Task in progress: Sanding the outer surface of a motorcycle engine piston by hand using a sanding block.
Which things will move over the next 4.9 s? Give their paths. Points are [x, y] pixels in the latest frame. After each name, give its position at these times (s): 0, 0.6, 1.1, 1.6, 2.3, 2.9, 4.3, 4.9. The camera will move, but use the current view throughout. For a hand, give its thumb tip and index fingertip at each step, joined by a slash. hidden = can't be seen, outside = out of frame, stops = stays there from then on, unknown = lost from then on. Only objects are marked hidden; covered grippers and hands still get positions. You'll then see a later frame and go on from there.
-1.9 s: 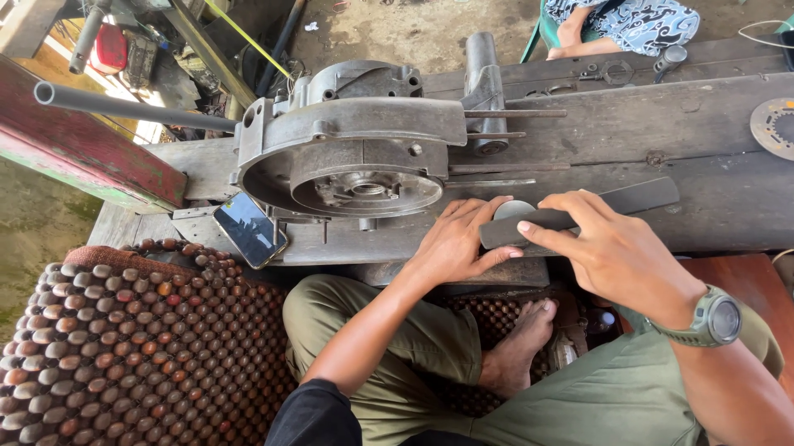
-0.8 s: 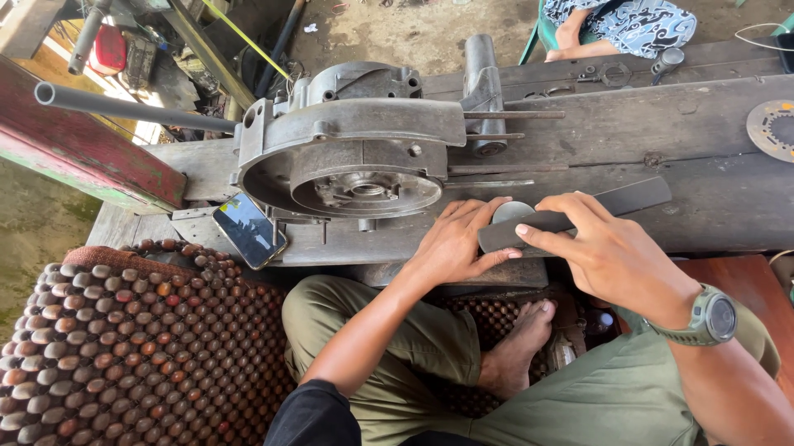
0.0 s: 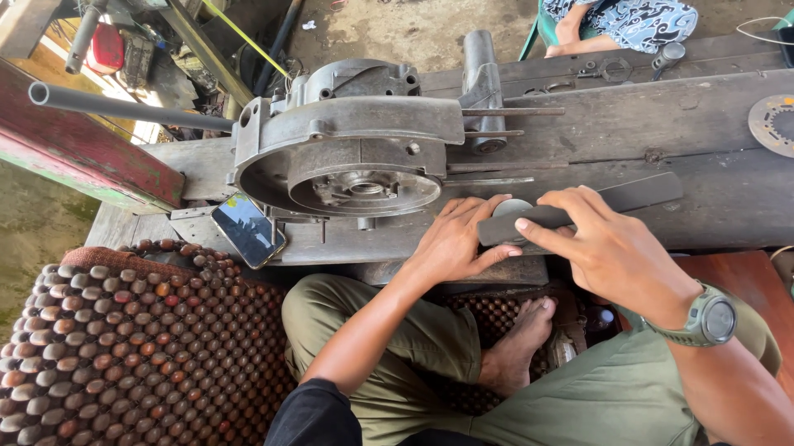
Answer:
long flat dark grey sanding block: [579, 209] [591, 199] [583, 201] [581, 203] [575, 204] [588, 195] [575, 207] [585, 200]
right hand: [585, 234]/[524, 221] [603, 231]/[537, 210] [592, 231]/[528, 214] [578, 225]/[524, 214] [575, 227]/[520, 220] [601, 223]/[531, 208] [566, 224]/[516, 220] [596, 224]/[528, 208]

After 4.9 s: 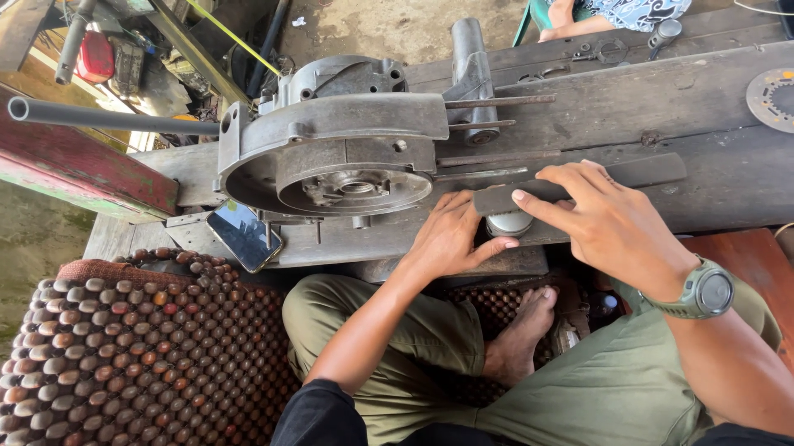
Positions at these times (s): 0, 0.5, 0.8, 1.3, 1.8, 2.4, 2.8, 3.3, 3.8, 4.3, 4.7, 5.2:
long flat dark grey sanding block: [581, 185] [573, 192] [579, 187] [571, 192] [565, 199] [580, 191] [583, 192] [575, 202] [575, 202] [581, 194] [583, 197] [588, 194]
right hand: [592, 209]/[523, 196] [559, 211]/[512, 203] [589, 210]/[523, 197] [559, 213]/[513, 204] [553, 219]/[507, 219] [590, 221]/[528, 200] [586, 220]/[526, 202] [574, 226]/[522, 210] [576, 225]/[520, 213] [578, 218]/[529, 200] [585, 224]/[530, 207] [585, 223]/[537, 205]

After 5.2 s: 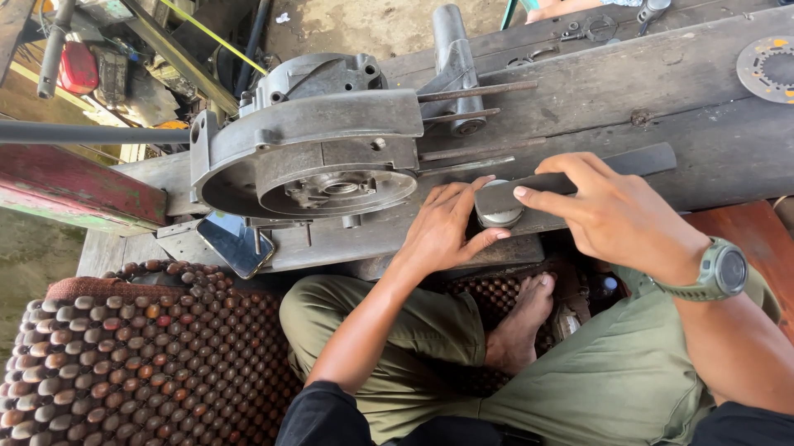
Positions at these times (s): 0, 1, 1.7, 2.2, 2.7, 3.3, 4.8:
long flat dark grey sanding block: [576, 178] [565, 190] [561, 195] [565, 186] [570, 179] [559, 186] [553, 188]
left hand: [505, 235]/[488, 176] [499, 233]/[487, 179] [504, 235]/[490, 178] [503, 235]/[484, 178] [505, 235]/[487, 181] [503, 238]/[488, 173] [479, 235]/[484, 170]
right hand: [574, 208]/[524, 193] [552, 215]/[512, 216] [547, 216]/[509, 213] [576, 208]/[515, 193] [587, 208]/[520, 189] [553, 209]/[505, 203] [567, 213]/[503, 211]

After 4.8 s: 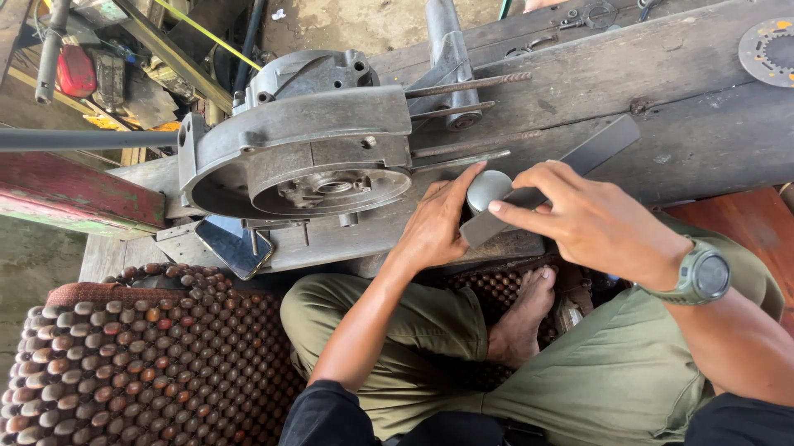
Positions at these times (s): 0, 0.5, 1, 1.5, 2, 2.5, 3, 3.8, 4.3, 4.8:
long flat dark grey sanding block: [550, 181] [569, 165] [558, 174] [552, 177] [566, 168] [567, 167] [554, 179] [558, 172] [567, 164] [556, 175]
left hand: [477, 229]/[480, 163] [503, 229]/[481, 164] [499, 227]/[481, 164] [471, 227]/[478, 163] [502, 229]/[480, 163] [500, 227]/[477, 163] [500, 230]/[478, 162] [507, 264]/[472, 162] [506, 246]/[475, 162] [510, 248]/[481, 163]
right hand: [564, 206]/[500, 205] [581, 196]/[518, 181] [571, 197]/[505, 187] [549, 201]/[500, 198] [582, 199]/[514, 182] [583, 198]/[515, 181] [559, 204]/[503, 194] [570, 198]/[508, 187] [583, 193]/[516, 177] [558, 199]/[504, 190]

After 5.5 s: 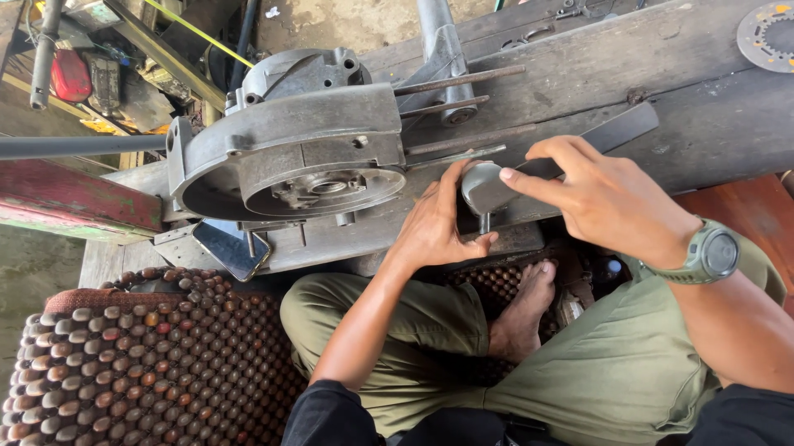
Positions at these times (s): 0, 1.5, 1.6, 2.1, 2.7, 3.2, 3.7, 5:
left hand: [494, 239]/[471, 161] [489, 221]/[475, 160] [489, 220]/[478, 159] [479, 228]/[474, 159] [493, 216]/[477, 159] stops
right hand: [579, 185]/[510, 174] [585, 184]/[517, 169] [572, 188]/[505, 175] [559, 191]/[498, 187] [578, 184]/[511, 170] [564, 191]/[503, 184] [577, 184]/[507, 171] [578, 182]/[515, 167]

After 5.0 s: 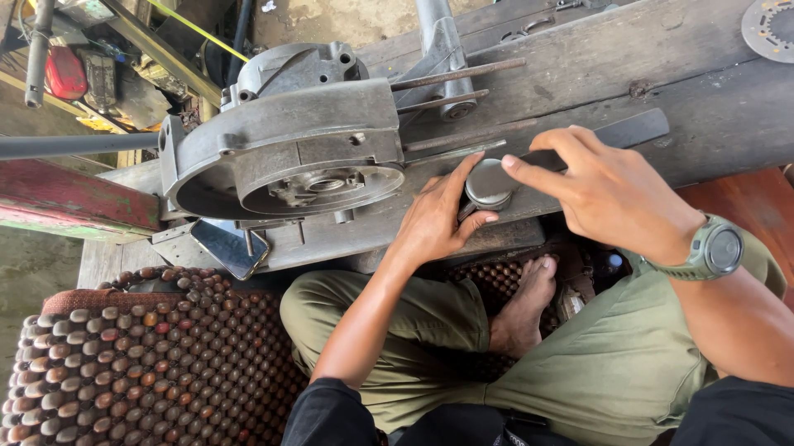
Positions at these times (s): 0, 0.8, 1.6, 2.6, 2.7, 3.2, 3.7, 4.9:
long flat dark grey sanding block: [569, 152] [559, 168] [554, 168] [560, 162] [551, 170] [546, 166] [538, 173] [556, 167]
right hand: [579, 177]/[514, 162] [563, 190]/[503, 178] [565, 191]/[497, 183] [572, 186]/[504, 169] [561, 191]/[495, 180] [559, 185]/[501, 168] [550, 188]/[496, 173] [563, 190]/[507, 172]

